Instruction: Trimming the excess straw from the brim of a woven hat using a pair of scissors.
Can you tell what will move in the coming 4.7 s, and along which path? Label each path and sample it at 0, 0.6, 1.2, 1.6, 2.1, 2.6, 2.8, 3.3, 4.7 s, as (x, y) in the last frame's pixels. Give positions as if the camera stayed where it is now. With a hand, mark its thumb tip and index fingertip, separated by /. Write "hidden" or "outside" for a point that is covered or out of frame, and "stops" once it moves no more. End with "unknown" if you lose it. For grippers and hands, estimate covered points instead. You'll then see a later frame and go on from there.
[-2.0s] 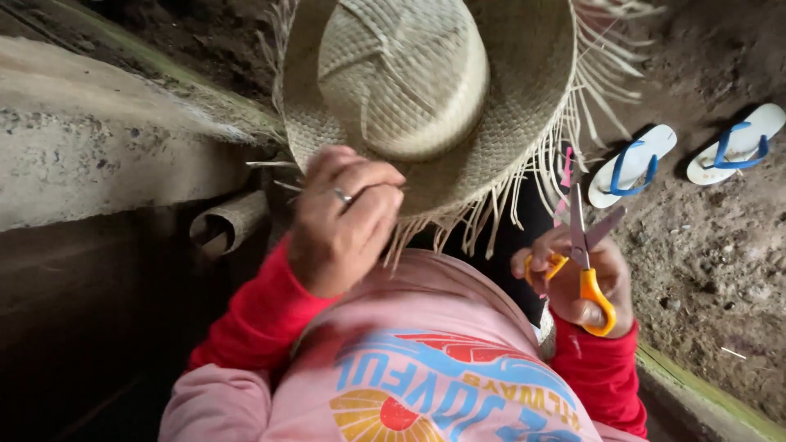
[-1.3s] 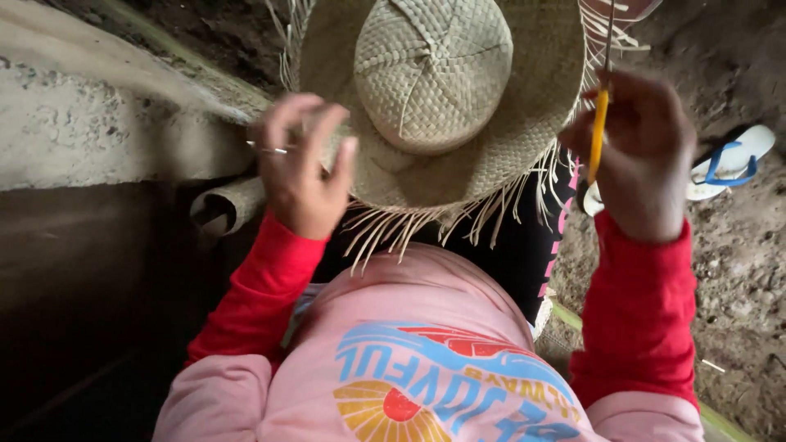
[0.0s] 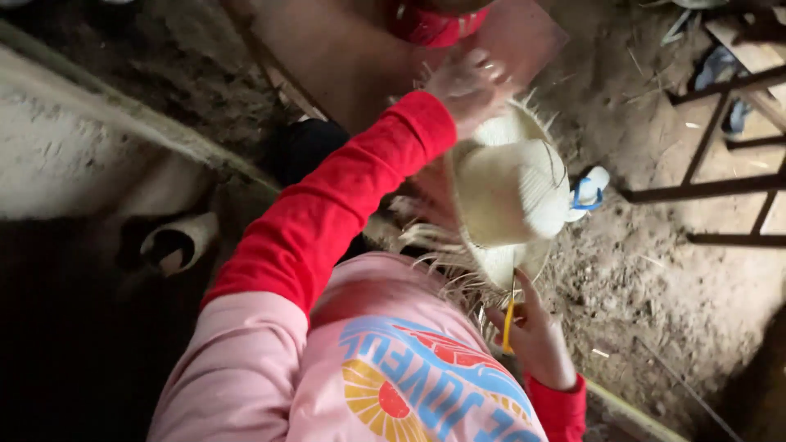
woven straw hat: (506, 196) (491, 162) (470, 131) (463, 124) (462, 121) (476, 133) (472, 145) (473, 142) (453, 128)
yellow-handled scissors: (508, 317) (502, 277) (532, 269) (479, 222) (457, 207) (441, 204) (462, 221) (463, 224) (456, 169)
left hand: (489, 106)/(501, 92) (411, 182)/(412, 175) (395, 163)/(392, 163) (392, 163)/(389, 162) (389, 153)/(385, 148) (403, 153)/(401, 140) (403, 160)/(407, 153) (419, 163)/(415, 154) (394, 153)/(390, 154)
right hand: (492, 313)/(519, 268) (481, 281)/(503, 240) (521, 292)/(519, 240) (471, 257)/(461, 197) (461, 239)/(442, 185) (441, 224)/(433, 186) (461, 247)/(448, 207) (473, 250)/(456, 217) (465, 195)/(444, 154)

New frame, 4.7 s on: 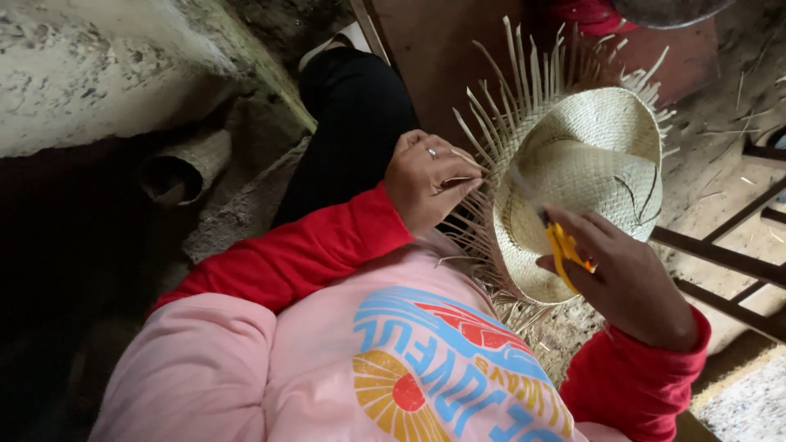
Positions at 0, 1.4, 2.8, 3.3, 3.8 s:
woven straw hat: (577, 192) (617, 221) outside outside outside
yellow-handled scissors: (550, 231) (673, 265) outside (777, 22) hidden
left hand: (483, 178)/(478, 179) (546, 245)/(555, 223) outside outside outside
right hand: (546, 265)/(544, 208) (648, 262)/(710, 237) outside outside/(778, 13) outside

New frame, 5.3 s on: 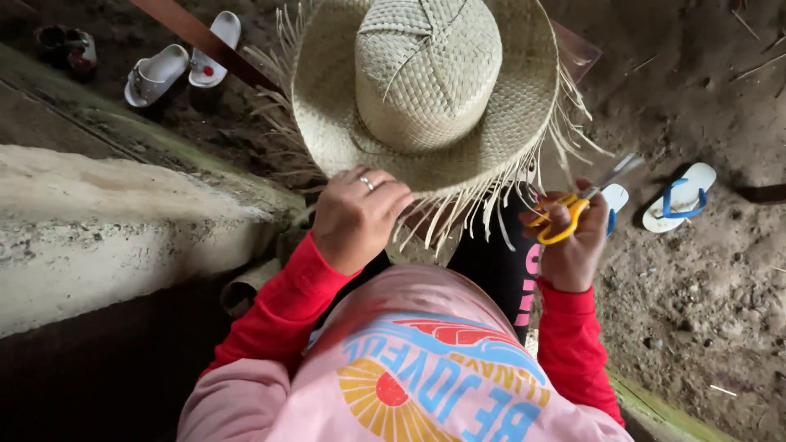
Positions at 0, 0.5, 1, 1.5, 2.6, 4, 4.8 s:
woven straw hat: (425, 80) (408, 69) (397, 57) (393, 63) (397, 65) (409, 64) (407, 71)
yellow-handled scissors: (575, 203) (522, 237) (451, 219) (451, 225) (439, 217) (423, 210) (453, 232)
left hand: (412, 192)/(407, 191) (403, 164)/(403, 169) (396, 147)/(402, 145) (379, 178)/(382, 180) (405, 185)/(397, 196) (402, 190)/(394, 199) (400, 183)/(397, 198)
right hand: (557, 205)/(576, 184) (482, 263)/(506, 212) (441, 253)/(440, 203) (443, 259)/(439, 209) (451, 250)/(428, 212) (432, 242)/(415, 212) (465, 267)/(451, 237)

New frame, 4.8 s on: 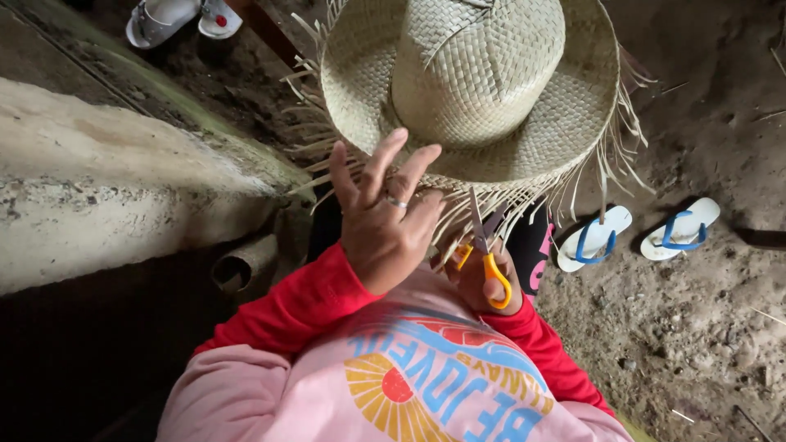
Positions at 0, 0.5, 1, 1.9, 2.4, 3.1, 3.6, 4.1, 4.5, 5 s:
yellow-handled scissors: (483, 249) (474, 253) (462, 232) (456, 231) (456, 237) (484, 258) (469, 245) (460, 233) stops
left hand: (440, 191)/(434, 207) (443, 195)/(441, 204) (441, 201)/(439, 214) (438, 205)/(436, 219) (436, 191)/(432, 208) (447, 207)/(437, 218) (447, 215)/(442, 223) stops
right hand: (490, 289)/(480, 254) (478, 289)/(463, 252) (478, 264)/(452, 228) (471, 263)/(434, 223) (473, 271)/(446, 221) (497, 289)/(471, 253) (487, 276)/(453, 246) (481, 265)/(447, 232) (481, 265)/(430, 212) (483, 267)/(449, 250)

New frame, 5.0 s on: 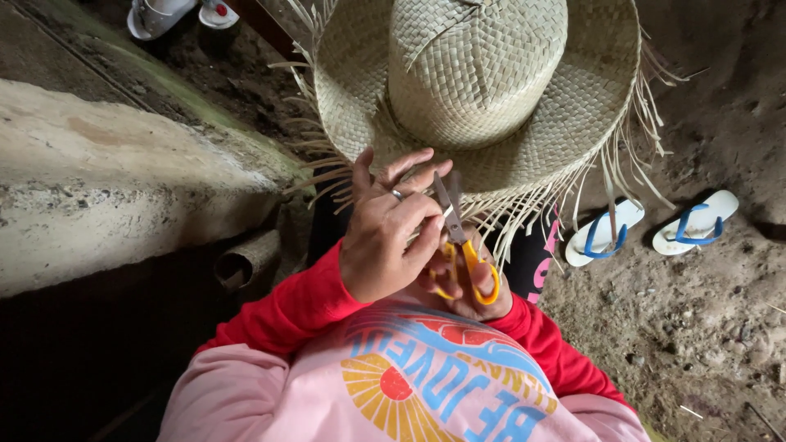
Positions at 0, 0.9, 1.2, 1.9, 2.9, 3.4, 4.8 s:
yellow-handled scissors: (457, 238) (479, 268) (466, 252) (458, 241) (470, 268) (483, 263) (456, 239)
left hand: (439, 216)/(433, 227) (451, 211)/(444, 216) (451, 216)/(444, 223) (448, 222)/(440, 232) (417, 161)/(426, 171) (453, 215)/(441, 221) (447, 226)/(437, 238)
right hand: (483, 270)/(448, 250) (483, 312)/(462, 260) (483, 299)/(451, 247) (474, 275)/(437, 227) (483, 308)/(451, 266) (500, 305)/(468, 255) (470, 278)/(433, 226)

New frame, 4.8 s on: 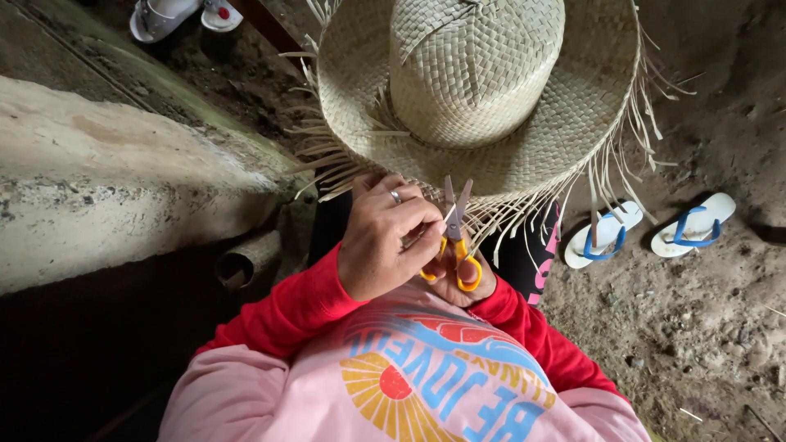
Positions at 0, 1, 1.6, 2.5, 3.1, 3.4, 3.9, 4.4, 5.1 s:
yellow-handled scissors: (453, 237) (481, 260) (457, 243) (462, 239) (493, 260) (489, 257) (476, 257) (467, 246) (468, 242)
left hand: (442, 222)/(433, 234) (453, 214)/(448, 218) (453, 222)/(446, 228) (455, 219)/(447, 231) (439, 157)/(441, 160) (469, 216)/(458, 219) (466, 220)/(462, 225) (467, 227)/(457, 235) (468, 225)/(458, 234)
right hand: (466, 275)/(430, 224) (494, 299)/(472, 255) (473, 281)/(448, 236) (478, 275)/(451, 232) (502, 302)/(475, 252) (500, 298)/(480, 257) (488, 299)/(461, 249) (482, 284)/(462, 251) (480, 273)/(460, 263)

